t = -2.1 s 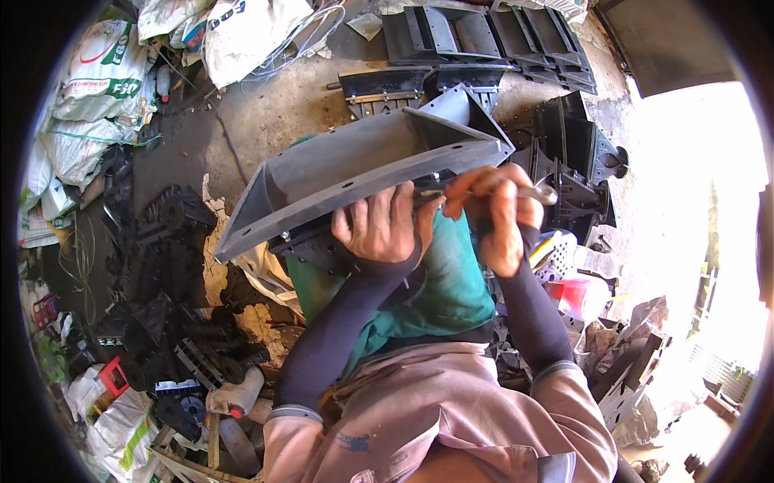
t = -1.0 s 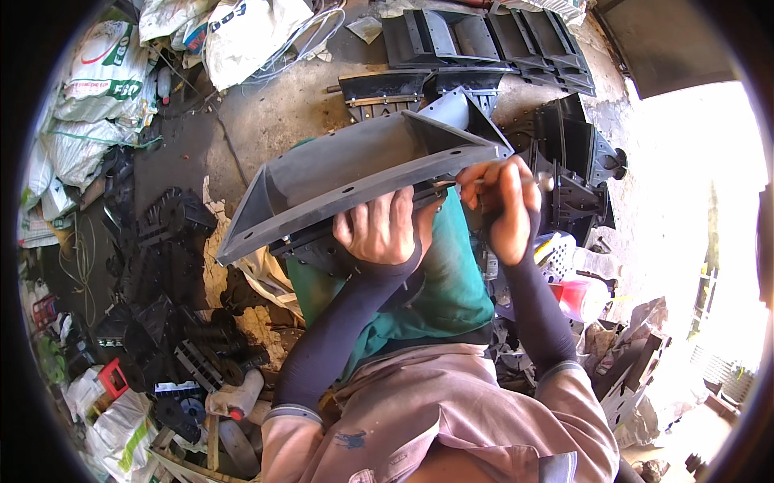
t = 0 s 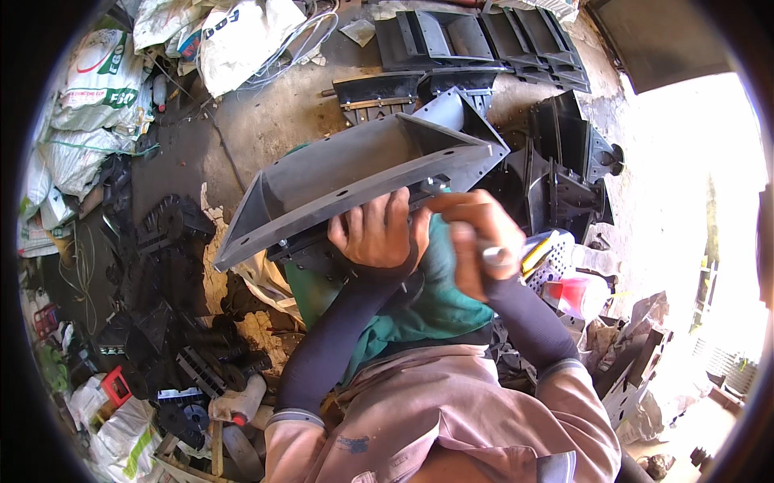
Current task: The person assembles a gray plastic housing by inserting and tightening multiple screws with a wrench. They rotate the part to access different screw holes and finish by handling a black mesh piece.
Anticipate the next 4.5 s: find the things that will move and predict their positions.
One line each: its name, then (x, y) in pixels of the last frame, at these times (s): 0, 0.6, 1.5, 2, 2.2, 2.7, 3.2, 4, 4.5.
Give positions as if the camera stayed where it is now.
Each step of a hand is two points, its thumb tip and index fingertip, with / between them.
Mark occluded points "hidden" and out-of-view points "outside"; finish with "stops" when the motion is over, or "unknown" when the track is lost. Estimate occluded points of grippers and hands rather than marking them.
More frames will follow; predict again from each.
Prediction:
gray plastic housing with black base: (359, 185) (356, 189) (356, 188) (359, 189) (358, 187) (358, 187) (361, 186) (354, 195) (356, 200)
silver socket-end wrench: (466, 226) (495, 183) (499, 187) (510, 197) (495, 188) (491, 185) (439, 227) (506, 193) (432, 260)
left hand: (428, 203)/(400, 189) (430, 201)/(404, 188) (427, 201)/(402, 190) (428, 205)/(402, 193) (429, 201)/(402, 189) (433, 202)/(401, 189) (415, 203)/(401, 183) (389, 246)/(347, 229) (329, 252)/(250, 190)
right hand: (464, 224)/(455, 220) (518, 167)/(493, 186) (521, 173)/(490, 190) (519, 184)/(494, 196) (504, 170)/(480, 189) (507, 171)/(484, 187) (420, 252)/(423, 238) (604, 195)/(549, 216) (501, 187)/(439, 223)

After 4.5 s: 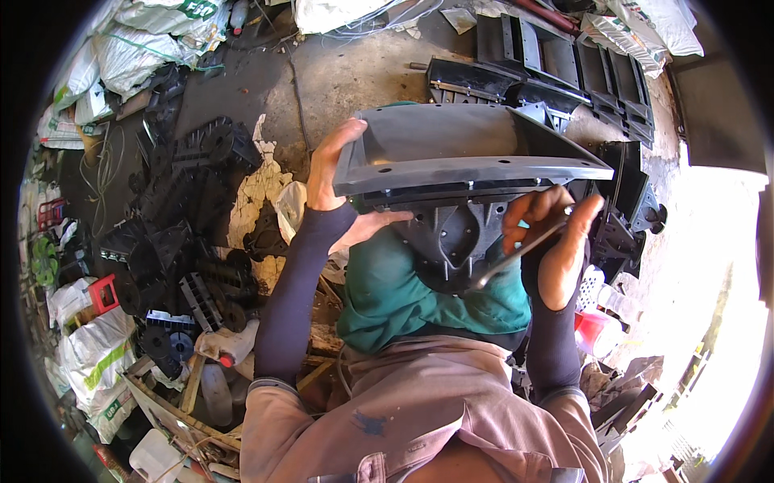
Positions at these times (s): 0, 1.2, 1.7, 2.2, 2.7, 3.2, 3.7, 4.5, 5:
silver socket-end wrench: (522, 250) (468, 204) (462, 206) (456, 232) (410, 271) (474, 199) (460, 219) (439, 245) (461, 207)
left hand: (411, 214)/(359, 123) (405, 221)/(359, 146) (405, 216)/(363, 145) (403, 204)/(363, 144) (401, 194)/(364, 144) (409, 211)/(362, 142) (399, 197)/(360, 147) (400, 188)/(360, 140) (410, 212)/(365, 146)
right hand: (603, 206)/(536, 219) (493, 195)/(461, 194) (480, 195)/(441, 197) (430, 225)/(418, 209) (401, 259)/(392, 246) (497, 191)/(459, 189) (475, 213)/(440, 212) (391, 257)/(388, 235) (479, 201)/(456, 205)

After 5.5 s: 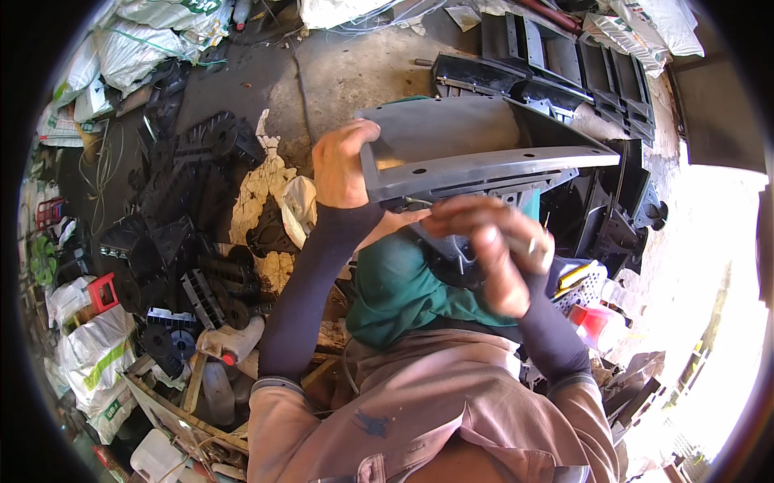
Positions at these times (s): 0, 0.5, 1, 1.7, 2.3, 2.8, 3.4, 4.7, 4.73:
gray plastic housing with black base: (474, 164) (475, 163) (477, 164) (476, 160) (475, 158) (472, 161) (474, 148) (483, 145) (488, 152)
silver socket-end wrench: (474, 222) (427, 257) (473, 205) (474, 206) (564, 200) (480, 236) (490, 225) (450, 331) (458, 322)
left hand: (418, 193)/(377, 130) (412, 181)/(379, 132) (414, 177)/(379, 129) (416, 195)/(377, 130) (445, 213)/(360, 162) (465, 199)/(447, 177) (464, 180)/(449, 162) (476, 176)/(453, 151) (476, 181)/(454, 156)
right hand: (476, 238)/(453, 230) (396, 262)/(399, 237) (475, 198)/(441, 204) (478, 191)/(449, 206) (595, 201)/(564, 208) (462, 220)/(466, 207) (473, 220)/(477, 210) (480, 344)/(469, 335) (485, 335)/(475, 325)

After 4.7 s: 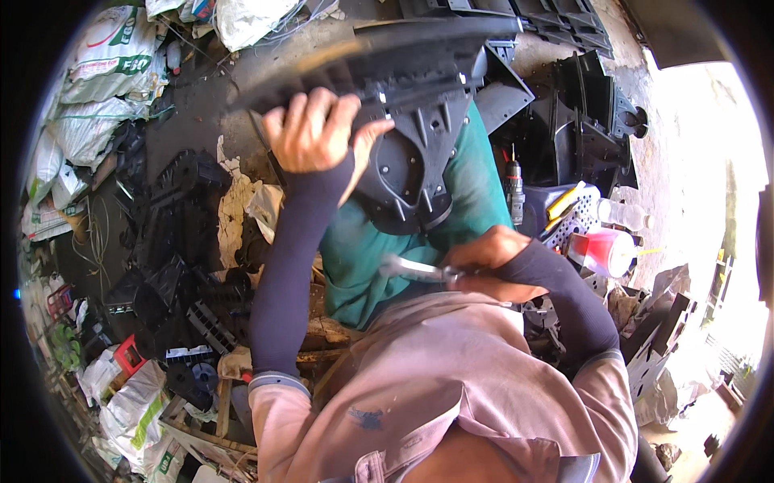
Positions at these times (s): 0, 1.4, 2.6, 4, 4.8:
silver socket-end wrench: (421, 270) (424, 151) (453, 102) (426, 140) (401, 147)
left hand: (386, 119)/(353, 103) (354, 140)/(326, 126) (396, 124)/(366, 110) (399, 133)/(367, 110) (386, 125)/(366, 109)
right hand: (455, 278)/(441, 269) (396, 130)/(390, 150) (475, 83)/(461, 95) (409, 139)/(417, 127) (387, 122)/(388, 105)

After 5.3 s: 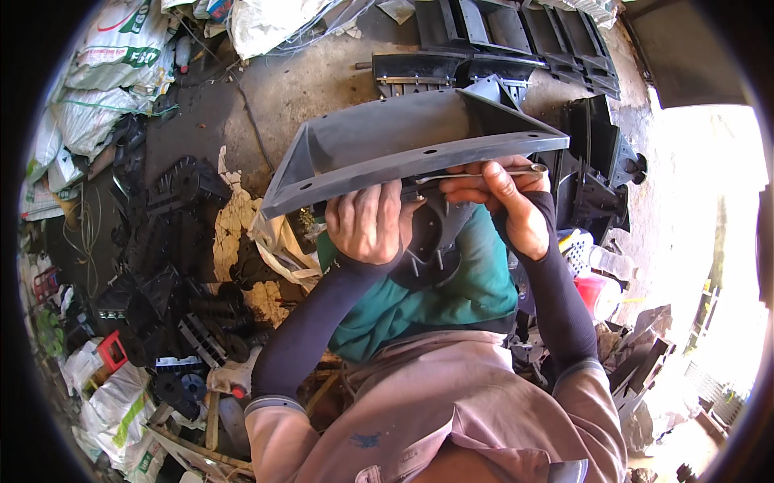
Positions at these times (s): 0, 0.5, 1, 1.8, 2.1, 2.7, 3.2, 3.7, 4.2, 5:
silver socket-end wrench: (478, 175) (461, 230) (500, 226) (486, 210) (484, 199) (551, 178) (536, 155) (534, 204) (548, 175) (580, 212)
thin silver combination wrench: hidden hidden (372, 206) (448, 198) (448, 190) (438, 199) (435, 200) (436, 204) (438, 205) (421, 205)
left hand: (419, 196)/(391, 178) (417, 196)/(398, 172) (368, 212)/(354, 209) (415, 211)/(409, 207) (437, 195)/(431, 174) (476, 175)/(471, 152) (476, 178)/(468, 155) (475, 182)/(467, 168) (479, 186)/(472, 181) (479, 188)/(475, 183)
right hand: (490, 164)/(465, 169) (433, 215)/(436, 207) (509, 206)/(488, 219) (484, 192)/(472, 199) (482, 182)/(474, 190) (581, 161)/(556, 158) (565, 145)/(537, 143) (522, 197)/(520, 184) (609, 170)/(569, 196) (629, 194)/(580, 218)

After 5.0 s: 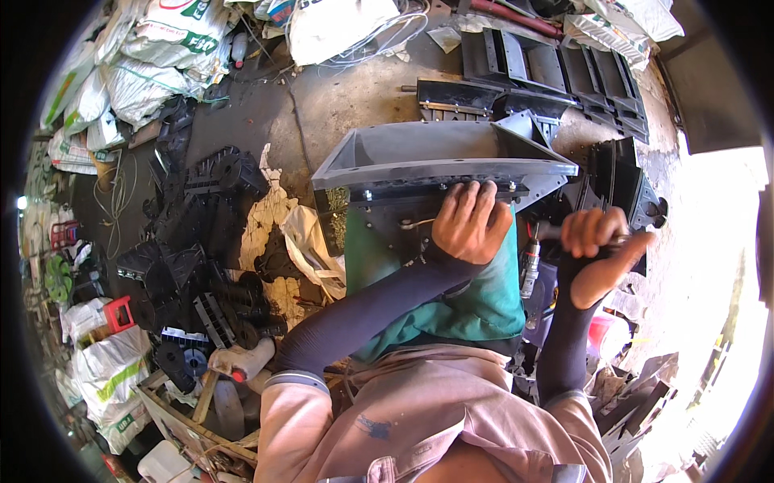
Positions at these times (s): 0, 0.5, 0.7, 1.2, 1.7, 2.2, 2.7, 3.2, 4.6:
gray plastic housing with black base: (438, 175) (440, 170) (441, 174) (444, 169) (418, 190) (400, 187) (407, 189) (405, 190) (393, 182)
silver socket-end wrench: (587, 235) (488, 269) (457, 280) (447, 258) (500, 248) (452, 196) (446, 221) (434, 265) (446, 254)
thin silver combination wrench: (445, 217) (441, 236) (430, 258) (433, 219) hidden hidden hidden hidden (398, 231)
left hand: (498, 208)/(495, 203) (461, 222)/(455, 218) (418, 239)/(405, 235) (389, 219)/(343, 130) (377, 233)/(323, 186) (382, 235)/(336, 199) (384, 240)/(344, 204) (384, 235)/(340, 207) (360, 244)/(304, 208)
right hand: (633, 221)/(587, 241) (463, 253)/(457, 243) (438, 279)/(438, 265) (438, 229)/(444, 226) (520, 223)/(504, 222) (445, 186)/(439, 181) (461, 186)/(440, 193) (501, 223)/(464, 280) (436, 202)/(430, 213)

